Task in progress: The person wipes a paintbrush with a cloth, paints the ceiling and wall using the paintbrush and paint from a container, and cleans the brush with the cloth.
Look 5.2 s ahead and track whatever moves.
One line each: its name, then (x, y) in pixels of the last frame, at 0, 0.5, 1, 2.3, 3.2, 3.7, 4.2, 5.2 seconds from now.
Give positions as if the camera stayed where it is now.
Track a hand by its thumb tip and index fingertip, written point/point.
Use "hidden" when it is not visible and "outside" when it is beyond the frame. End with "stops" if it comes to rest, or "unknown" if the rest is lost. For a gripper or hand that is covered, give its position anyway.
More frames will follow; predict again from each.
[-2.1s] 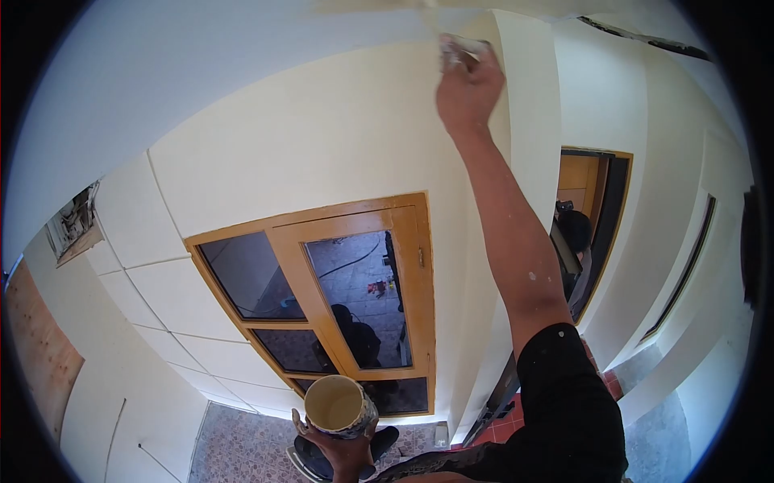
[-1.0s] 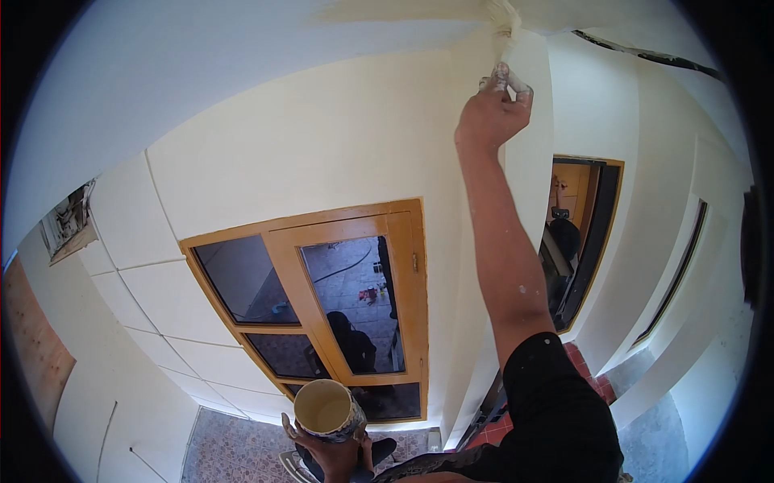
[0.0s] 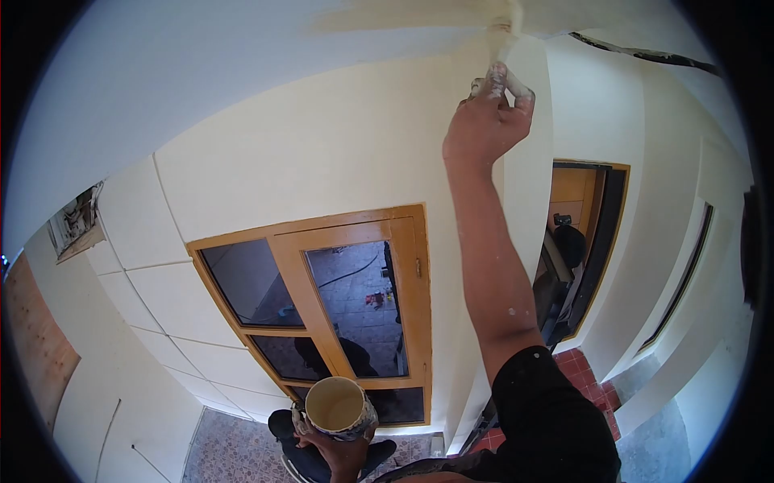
paint-covered paintbrush: (499, 48) (278, 71) (512, 50) (333, 40) (351, 36) (514, 39) (354, 60) (549, 72)
small round paint container: (339, 408) (346, 403) (340, 406) (346, 400) (340, 383) (355, 391) (362, 390) (349, 399)
left hand: (373, 426)/(303, 415) (381, 420)/(306, 407) (375, 428)/(302, 411) (378, 418)/(302, 404) (379, 406)/(295, 386) (391, 414)/(317, 391) (395, 412)/(320, 389) (384, 422)/(315, 397)
right hand: (491, 71)/(494, 75) (292, 107)/(299, 107) (496, 71)/(497, 74) (347, 66)/(351, 70) (353, 70)/(359, 73) (505, 64)/(504, 67) (362, 95)/(367, 98) (548, 87)/(541, 86)

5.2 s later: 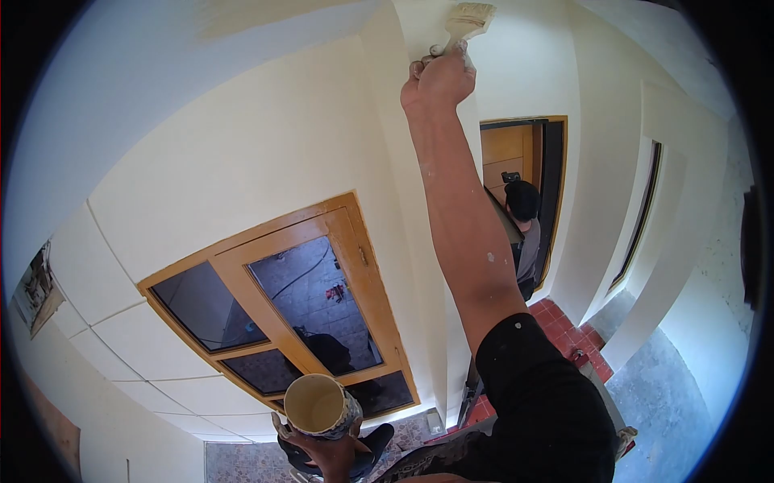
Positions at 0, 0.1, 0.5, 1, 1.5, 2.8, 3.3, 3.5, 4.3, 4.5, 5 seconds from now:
paint-covered paintbrush: (460, 31) (450, 24) (463, 36) (454, 35) (447, 38) (471, 23) (442, 22) (428, 39) (452, 42) (466, 92) (448, 129)
small round paint container: (321, 407) (320, 407) (325, 401) (332, 392) (335, 392) (361, 380) (369, 375) (370, 376) (375, 373) (368, 375) (378, 374)
left hand: (362, 422)/(287, 413) (361, 421)/(287, 414) (363, 416)/(285, 408) (365, 408)/(290, 397) (374, 408)/(294, 396) (394, 402)/(328, 381) (395, 397)/(338, 374) (395, 397)/(339, 376) (400, 399)/(338, 373) (394, 399)/(333, 373) (406, 399)/(343, 370)
right hand: (460, 47)/(452, 48) (453, 40)/(445, 41) (460, 53)/(450, 55) (447, 47)/(437, 51) (439, 49)/(432, 56) (464, 26)/(473, 20) (447, 18)/(452, 1) (450, 47)/(457, 35) (479, 58)/(481, 50) (490, 107)/(491, 95) (479, 140)/(482, 138)

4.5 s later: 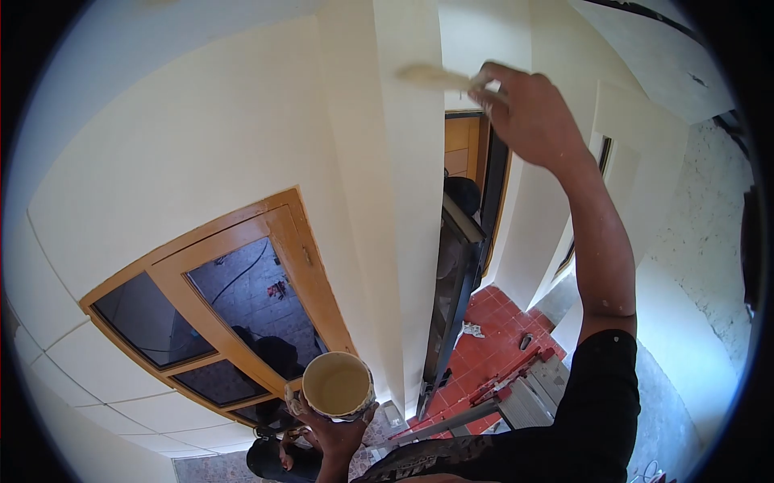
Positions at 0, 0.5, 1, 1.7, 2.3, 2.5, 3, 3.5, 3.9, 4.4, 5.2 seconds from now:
paint-covered paintbrush: (452, 81) (430, 119) (460, 262) (467, 326) (465, 254) (466, 205) (454, 32) (449, 2) outside (419, 15) outside
small round paint container: (337, 386) (348, 384) (413, 353) (435, 348) (418, 331) (416, 333) (397, 350) (363, 364) (358, 369) (365, 371) (366, 374)
left hand: (367, 407)/(301, 389) (381, 407)/(311, 385) (439, 385)/(365, 342) (454, 376)/(394, 330) (443, 363)/(360, 315) (442, 367)/(362, 319) (428, 382)/(357, 340) (399, 392)/(326, 361) (391, 395)/(316, 366) (401, 398)/(324, 367) (398, 403)/(322, 373)
right hand: (479, 99)/(479, 86) (466, 134)/(466, 131) (494, 279)/(494, 270) (501, 347)/(494, 324) (501, 272)/(487, 288) (505, 236)/(480, 240) (455, 61)/(433, 62) (421, 24)/(419, 17) (436, 12)/(435, 9) (412, 36)/(390, 36) outside

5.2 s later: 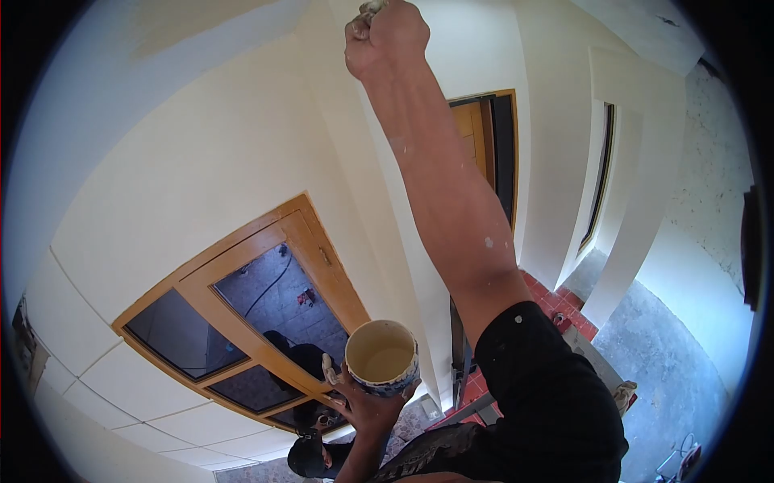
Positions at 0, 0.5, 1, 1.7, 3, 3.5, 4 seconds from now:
paint-covered paintbrush: (371, 8) (371, 9) (374, 16) (405, 16) (402, 23) (408, 17) (409, 17)
right hand: (384, 3)/(373, 3) (387, 2)/(378, 3) (392, 2)/(386, 2) (415, 8)/(411, 13) (415, 20)/(399, 30) (412, 11)/(409, 19) (407, 35)/(393, 35)

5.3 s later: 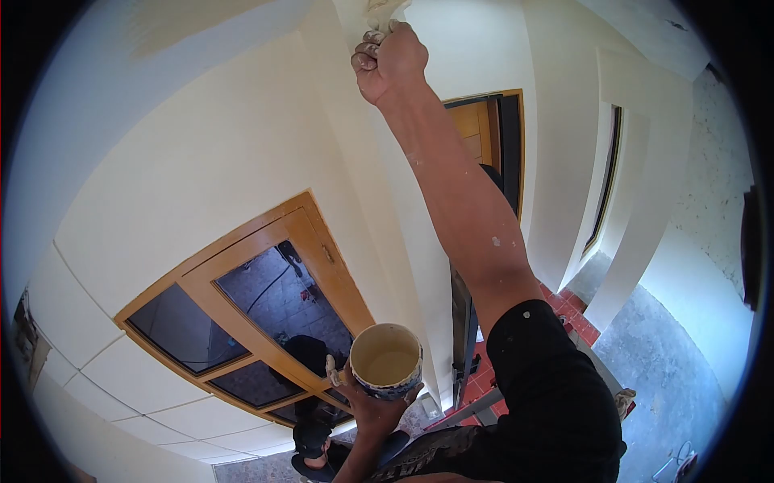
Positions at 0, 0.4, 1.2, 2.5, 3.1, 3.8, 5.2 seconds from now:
paint-covered paintbrush: (383, 16) (393, 8) (414, 20) (418, 20) (434, 19) (427, 21) (420, 17)
right hand: (391, 27)/(381, 32) (400, 10)/(389, 15) (409, 26)/(413, 31) (418, 26)/(425, 27) (441, 25)/(431, 29) (430, 4)/(422, 9) (421, 23)/(419, 22)

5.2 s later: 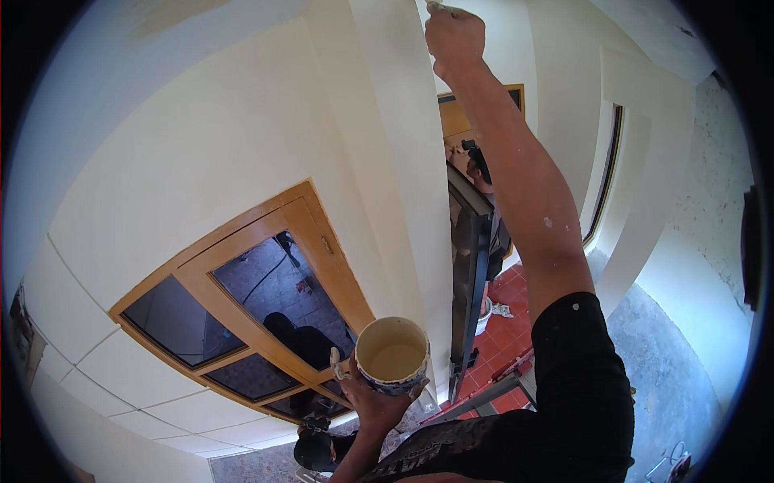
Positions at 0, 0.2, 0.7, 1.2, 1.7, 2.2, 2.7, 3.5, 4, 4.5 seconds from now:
paint-covered paintbrush: (433, 6) (450, 1) (452, 3) outside outside (410, 4) (446, 10) (422, 4) stops
right hand: (434, 12)/(432, 11) (452, 5)/(442, 5) (462, 11)/(443, 11) outside (420, 4)/(407, 9) (424, 12)/(411, 16) (458, 14)/(443, 19) (425, 18)/(424, 26) stops

